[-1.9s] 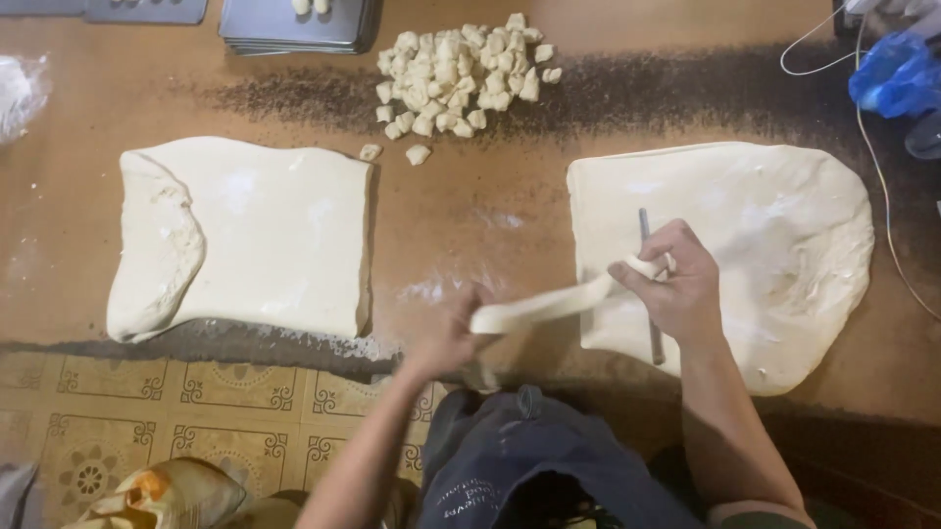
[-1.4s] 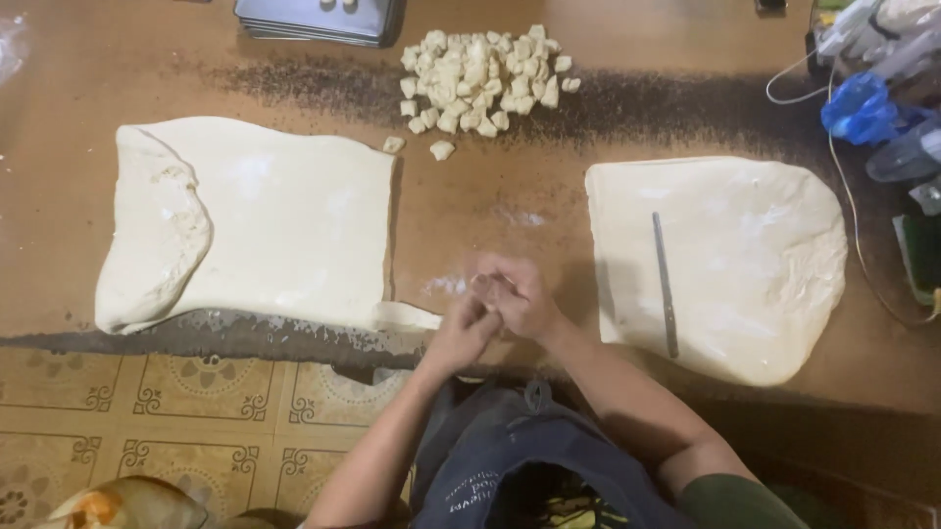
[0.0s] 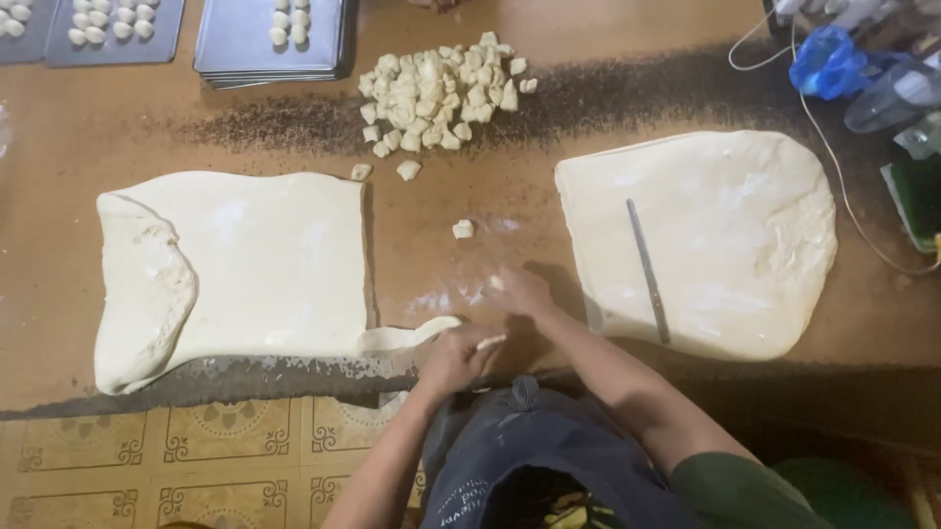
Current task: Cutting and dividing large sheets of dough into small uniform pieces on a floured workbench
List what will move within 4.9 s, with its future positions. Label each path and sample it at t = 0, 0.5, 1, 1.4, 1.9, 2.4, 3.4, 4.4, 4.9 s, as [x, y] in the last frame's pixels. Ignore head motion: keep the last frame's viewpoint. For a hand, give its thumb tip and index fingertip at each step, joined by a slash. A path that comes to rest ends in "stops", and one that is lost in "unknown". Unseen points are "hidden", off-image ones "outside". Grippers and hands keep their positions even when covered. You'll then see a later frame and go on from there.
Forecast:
long dough strip: [412, 335] [400, 334] [393, 339] [388, 339] [381, 335] [391, 337] [418, 304] [460, 314] [449, 293]
left hand: [499, 344]/[508, 341] [480, 320]/[477, 319] [451, 304]/[459, 290] [439, 329]/[437, 273] [457, 317]/[459, 310] [469, 334]/[475, 333] [424, 303]/[427, 305] [461, 334]/[458, 341] [460, 311]/[461, 302]
right hand: [485, 296]/[497, 280] [464, 290]/[479, 291] [443, 308]/[440, 295] [443, 313]/[439, 278] [474, 307]/[468, 265] [454, 283]/[462, 271] [419, 308]/[414, 298] [447, 284]/[466, 286] [440, 309]/[449, 291]

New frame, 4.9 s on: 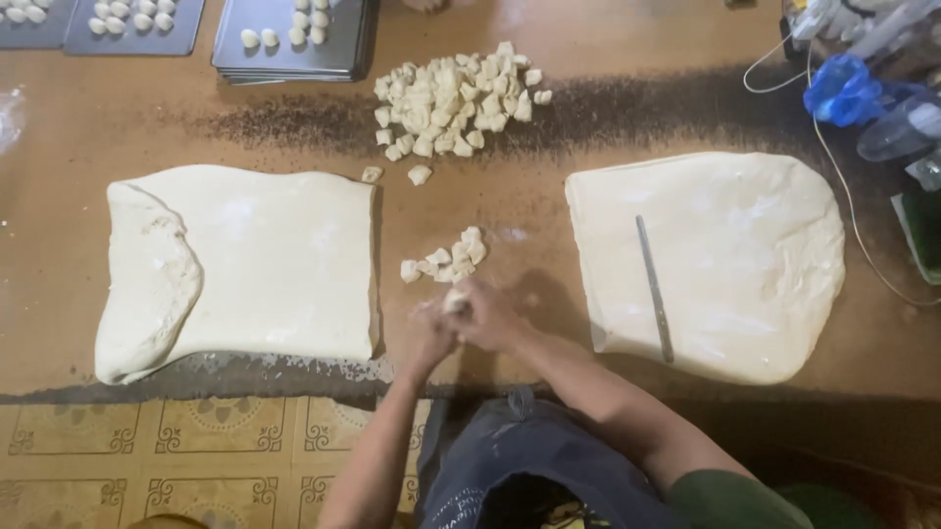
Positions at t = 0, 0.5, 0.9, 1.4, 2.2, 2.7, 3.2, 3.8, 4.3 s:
long dough strip: [454, 301] [447, 315] [458, 323] [469, 329] [450, 306] [487, 340] [469, 313] [468, 303] [466, 294]
handful of small dough pieces: [451, 259] [451, 259] [451, 259] [451, 259] [451, 259] [451, 259] [451, 259] [446, 161] hidden
left hand: [464, 319]/[465, 309] [438, 328]/[454, 271] [489, 330]/[491, 322] [481, 343]/[475, 348] [454, 324]/[451, 286] [470, 328]/[466, 324] [476, 326]/[471, 326] [458, 234]/[458, 201] [489, 310]/[478, 293]
right hand: [444, 317]/[454, 300] [446, 323]/[446, 312] [489, 295]/[481, 267] [467, 288]/[485, 286] [464, 316]/[471, 275] [480, 292]/[495, 281] [465, 285]/[471, 281] [472, 243]/[475, 202] [565, 222]/[567, 217]

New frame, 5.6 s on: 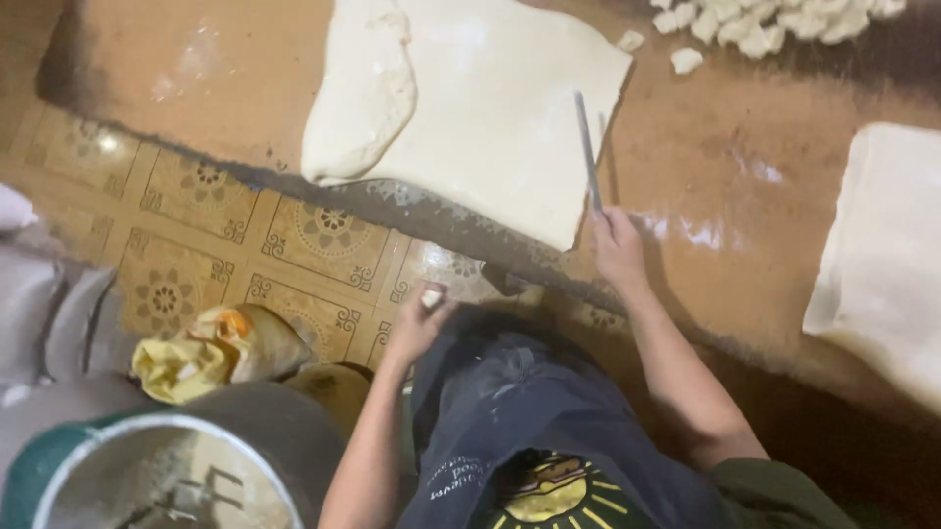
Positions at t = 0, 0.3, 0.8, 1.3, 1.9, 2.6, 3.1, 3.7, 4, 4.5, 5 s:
long thin metal knife: [590, 162] [529, 186] [517, 2] [447, 271] [536, 9] [517, 151] [528, 94] [555, 108] [564, 19] [490, 288] [578, 21]
long dough strip: [431, 298] [327, 162] [331, 137] [329, 143] [331, 138] [328, 128] [328, 126] [326, 130] [328, 133] [325, 128] [324, 125]
left hand: [457, 307]/[447, 296] [345, 180]/[329, 160] [343, 154]/[335, 147] [340, 164]/[334, 150] [345, 156]/[341, 149] [342, 154]/[338, 147] [337, 148]/[336, 142] [339, 151]/[338, 147] [338, 152]/[338, 144] [337, 156]/[334, 146] [337, 146]/[332, 140]
right hand: [596, 216]/[591, 216] [525, 245]/[532, 203] [502, 67]/[516, 16] [442, 333]/[450, 291] [517, 68]/[532, 25] [492, 189]/[507, 166] [513, 140]/[526, 102] [534, 163]/[548, 125] [546, 74]/[560, 33] [483, 358]/[493, 316] [567, 87]/[576, 39]

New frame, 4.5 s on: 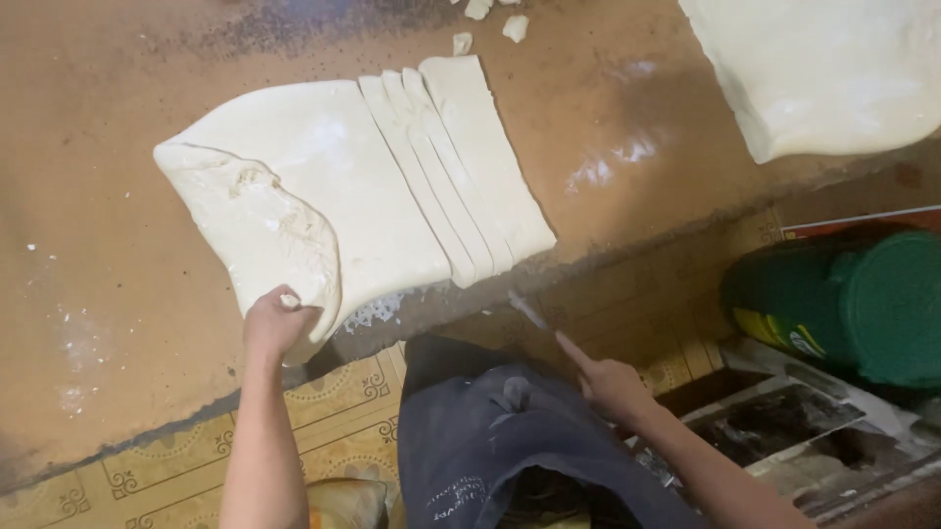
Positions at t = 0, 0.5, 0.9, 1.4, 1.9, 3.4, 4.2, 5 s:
long thin metal knife: [535, 317] [428, 51] [547, 284] [459, 69] [540, 237] [396, 238] [328, 212] [342, 228]
long dough strip: [416, 184] [416, 184] [416, 184] [416, 184] [416, 184] [421, 190] [584, 194] [550, 155]
left hand: [320, 315]/[308, 308] [315, 308]/[304, 305] [315, 317]/[303, 307] [315, 317]/[307, 310] [319, 316]/[309, 308] [448, 293]/[407, 249] [437, 280]/[362, 222] [635, 228]/[674, 149]
right hand: [583, 379]/[560, 338] [464, 110]/[439, 66] [587, 348]/[561, 298] [475, 119]/[466, 81] [568, 297]/[550, 250] [348, 104]/[357, 95] [729, 169]/[765, 171] [660, 188]/[665, 182]

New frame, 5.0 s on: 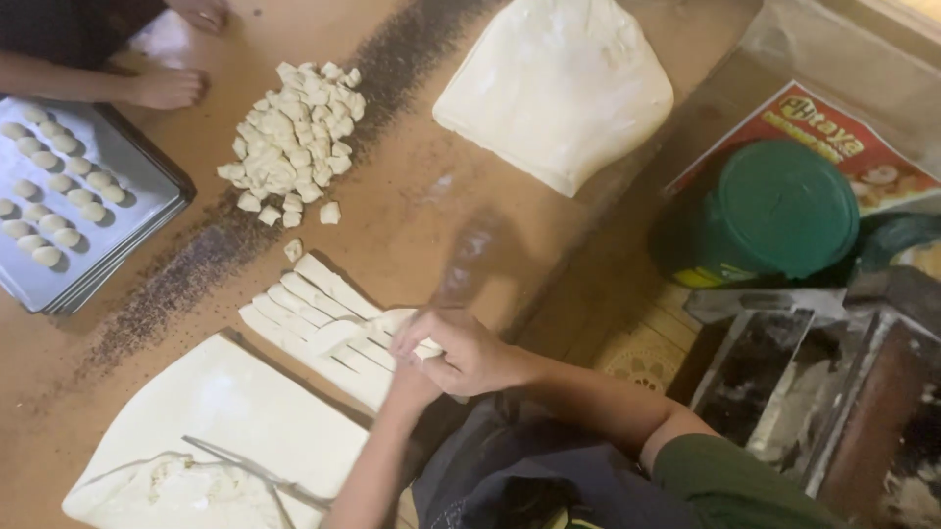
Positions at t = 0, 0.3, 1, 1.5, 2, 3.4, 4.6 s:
long dough strip: [368, 326] [350, 334] [366, 326] [353, 333] stops
left hand: [446, 354]/[433, 288] [432, 312]/[413, 270] [464, 314]/[471, 314] [434, 298]/[428, 295] [396, 285]/[397, 244] [439, 308]/[433, 311] [433, 301]/[447, 286]
right hand: [402, 356]/[403, 349] [376, 324]/[393, 337] [453, 273]/[453, 267] [410, 262]/[428, 263] [382, 278]/[378, 266] [418, 268]/[436, 263] [410, 258]/[425, 251]

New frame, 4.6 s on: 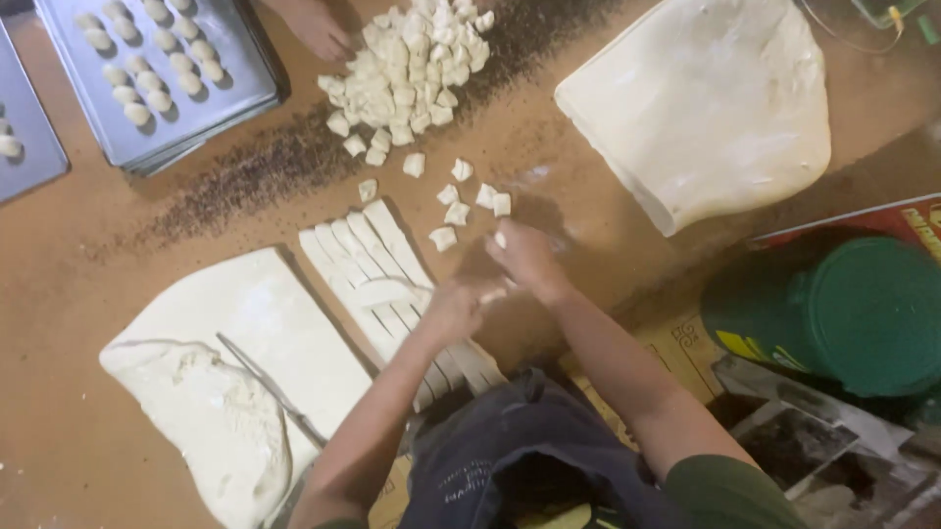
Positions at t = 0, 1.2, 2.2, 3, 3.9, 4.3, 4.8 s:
long dough strip: [403, 292] [391, 296] [443, 269] [475, 306] [451, 290] [477, 299] [476, 290]
left hand: [494, 298]/[514, 289] [474, 303]/[485, 291] [448, 270]/[448, 279] [471, 312]/[466, 321] [446, 309]/[452, 236] [504, 300]/[508, 276] [486, 295]/[472, 298]
right hand: [487, 245]/[502, 241] [453, 253]/[477, 249] [444, 280]/[438, 261] [465, 253]/[479, 248] [433, 302]/[439, 287] [477, 274]/[485, 232] [470, 256]/[491, 266]

